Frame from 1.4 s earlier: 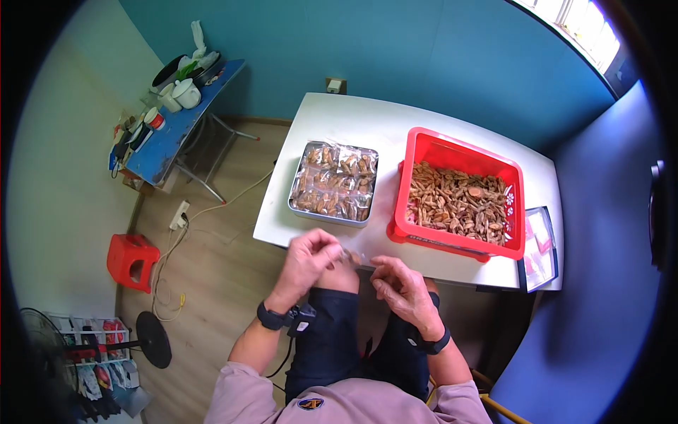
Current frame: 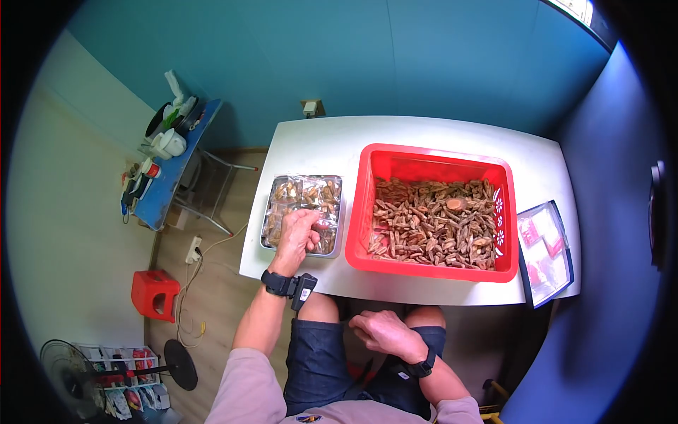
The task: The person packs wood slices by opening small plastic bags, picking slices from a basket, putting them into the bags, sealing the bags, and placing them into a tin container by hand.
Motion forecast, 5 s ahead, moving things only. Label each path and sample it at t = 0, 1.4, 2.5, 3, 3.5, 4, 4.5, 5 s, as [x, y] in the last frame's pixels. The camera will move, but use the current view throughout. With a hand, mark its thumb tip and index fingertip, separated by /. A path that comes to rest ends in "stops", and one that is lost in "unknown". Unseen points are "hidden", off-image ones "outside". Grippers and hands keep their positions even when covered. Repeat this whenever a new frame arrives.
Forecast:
small clear plastic bag of wood slices: [319, 224] [297, 220] [300, 284] [312, 245] [312, 216] [309, 215] [303, 215] [303, 215]
left hand: [316, 209]/[318, 215] [301, 223]/[301, 209] [293, 275]/[304, 240] [303, 244]/[306, 241] [320, 215]/[321, 219] [322, 211]/[315, 208] [311, 223]/[308, 217] [403, 353]/[410, 344]
right hand: [361, 330]/[355, 324] [361, 335]/[357, 327] [305, 295]/[304, 288] [313, 264]/[320, 241] [315, 307]/[307, 289] [322, 329]/[312, 318] [328, 341]/[316, 327] [533, 294]/[530, 287]

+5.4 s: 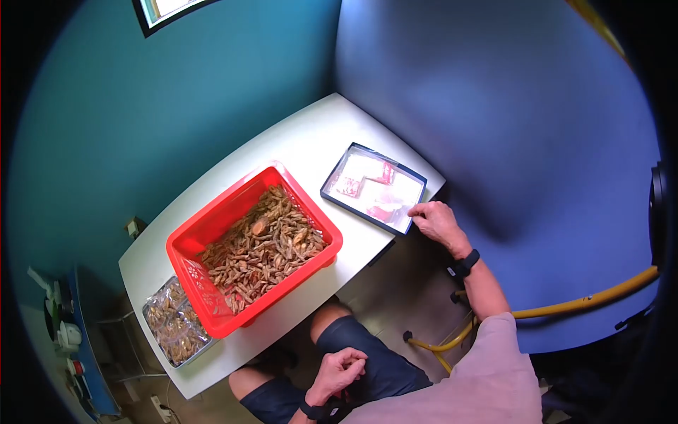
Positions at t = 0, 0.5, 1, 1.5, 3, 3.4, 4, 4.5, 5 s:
small clear plastic zip bag: hidden [390, 201] [391, 203] [411, 234] [326, 408] [341, 410] [349, 406] [346, 404] [352, 406]
left hand: [363, 361]/[365, 357] [361, 359]/[363, 358] [358, 360]/[361, 359] [357, 360]/[360, 357] [331, 409]/[331, 408] [340, 408]/[341, 408] [346, 404]/[348, 405] [341, 401]/[341, 405] [348, 407]/[344, 408]
right hand: [417, 212]/[411, 210] [399, 207]/[392, 196] [395, 207]/[398, 206] [418, 227]/[419, 227] [342, 421]/[337, 407] [345, 411]/[338, 406] [351, 403]/[347, 401] [349, 412]/[345, 405] [358, 410]/[355, 404]

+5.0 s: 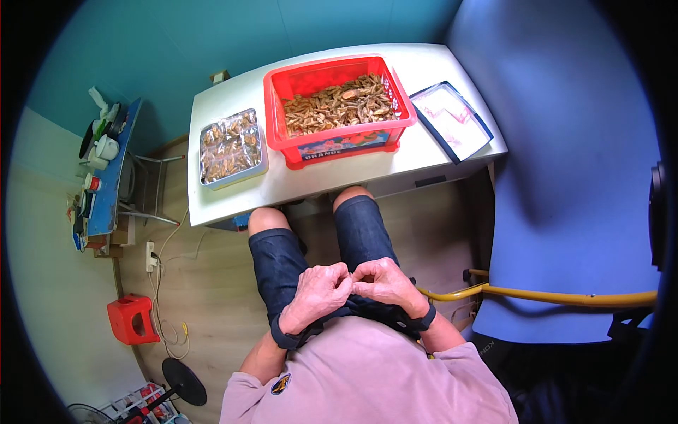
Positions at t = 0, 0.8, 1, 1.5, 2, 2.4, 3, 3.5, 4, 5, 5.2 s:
small clear plastic zip bag: [351, 279] [350, 275] [351, 277] [354, 293] [343, 308] [339, 319] [332, 313] [316, 226] [335, 146] [297, 126] [291, 123]
left hand: [348, 276]/[342, 278] [353, 284]/[347, 259] [360, 289]/[357, 254] [364, 297]/[354, 283] [357, 320]/[347, 304] [350, 333]/[343, 315] [345, 329]/[345, 306] [329, 238]/[324, 219] [341, 156]/[339, 135] [311, 133]/[302, 114] [308, 129]/[296, 110]
right hand: [354, 285]/[353, 280] [358, 271]/[360, 274] [357, 267]/[358, 272] [365, 283]/[367, 281] [368, 309]/[353, 303] [353, 326]/[348, 321] [345, 318]/[336, 319] [361, 195]/[352, 191] [361, 96]/[356, 94] [383, 107]/[377, 102] [367, 95]/[363, 91]

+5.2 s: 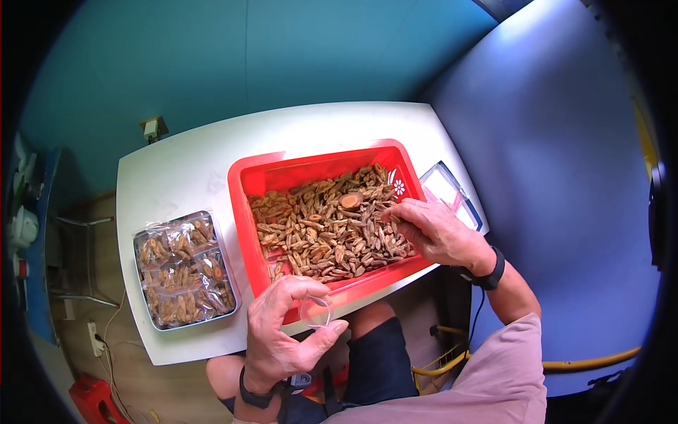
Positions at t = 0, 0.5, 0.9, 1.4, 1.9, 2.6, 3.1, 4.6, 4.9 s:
small clear plastic zip bag: [316, 312] [311, 304] [304, 304] stops
brown wood slice: [387, 219] [378, 247] [358, 255] [331, 277] [315, 301] [370, 275] [350, 266] [316, 294] [300, 303]
left hand: [345, 320]/[324, 291] [336, 312]/[318, 286] [329, 311]/[312, 285] stops
right hand: [398, 228]/[391, 219] [387, 238]/[367, 249] [358, 248]/[351, 242] [342, 274]/[333, 260] [331, 297]/[324, 286] [379, 259]/[368, 260] [364, 255]/[350, 251] [335, 301]/[334, 288] [323, 313]/[306, 303]

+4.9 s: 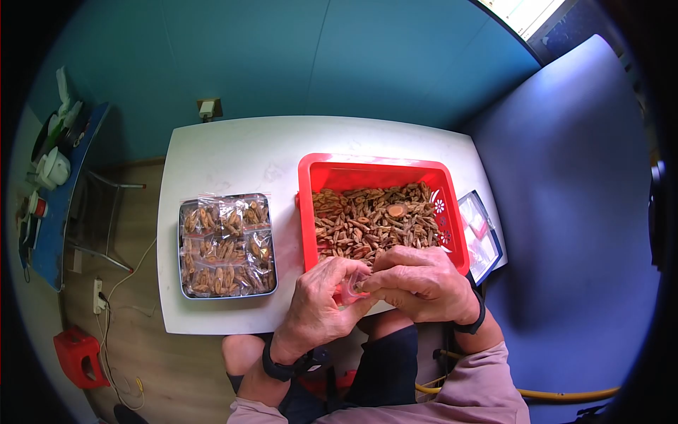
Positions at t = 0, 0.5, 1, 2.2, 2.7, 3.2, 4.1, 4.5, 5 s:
small clear plastic zip bag: [354, 285] [351, 288] [315, 292] [357, 292] [380, 298] [383, 299] [380, 295] [391, 308] [384, 309]
brown wood slice: hidden hidden hidden [409, 254] [426, 297] [400, 293] [387, 294] hidden hidden
left hand: [378, 295]/[366, 271] [371, 300]/[360, 273] [352, 307]/[322, 270] [374, 301]/[367, 274] [394, 304]/[393, 279] [395, 304]/[392, 280] [393, 300]/[389, 277] [400, 315]/[399, 288] [397, 318]/[393, 289]
right hand: [376, 295]/[367, 283] [411, 245]/[406, 238] [397, 254]/[390, 252] [424, 261]/[411, 246] [432, 285]/[437, 280] [414, 299]/[414, 278] [399, 291]/[393, 284] [381, 224]/[372, 216] [322, 220]/[321, 211]

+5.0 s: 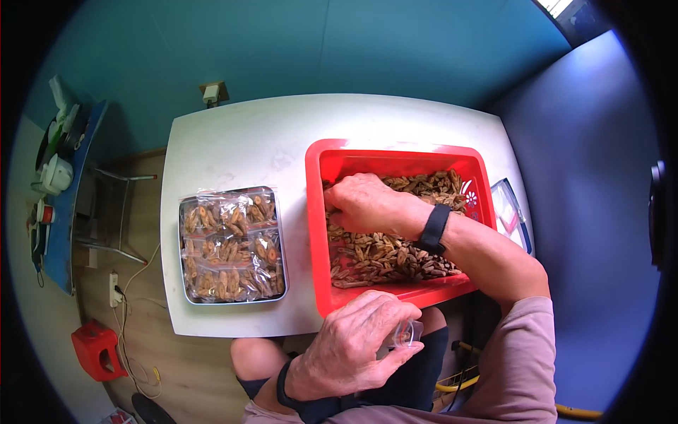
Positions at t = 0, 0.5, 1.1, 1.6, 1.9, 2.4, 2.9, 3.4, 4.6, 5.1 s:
small clear plastic zip bag: [403, 334] [395, 332] [383, 312] [388, 303] [393, 301] [386, 303] [390, 296] [438, 316] [411, 410] [415, 402]
brown wood slice: hidden [409, 205] [434, 261] [433, 287] [407, 297] [391, 300] hidden hidden hidden hidden
left hand: [416, 343]/[415, 313] [414, 342]/[410, 317] [404, 321]/[399, 297] [406, 312]/[398, 286] [408, 308]/[400, 286] [408, 307]/[396, 286] [405, 313]/[405, 264] [424, 336]/[432, 305] [404, 408]/[410, 402] [407, 405]/[409, 397]
right hand: [337, 215]/[336, 204] [409, 200]/[405, 209] [447, 258]/[424, 244] [433, 291]/[446, 287] [413, 295]/[424, 288] [399, 303]/[399, 290] [400, 297]/[403, 286] [456, 310]/[451, 305] [424, 408]/[422, 402] [420, 409]/[422, 386]

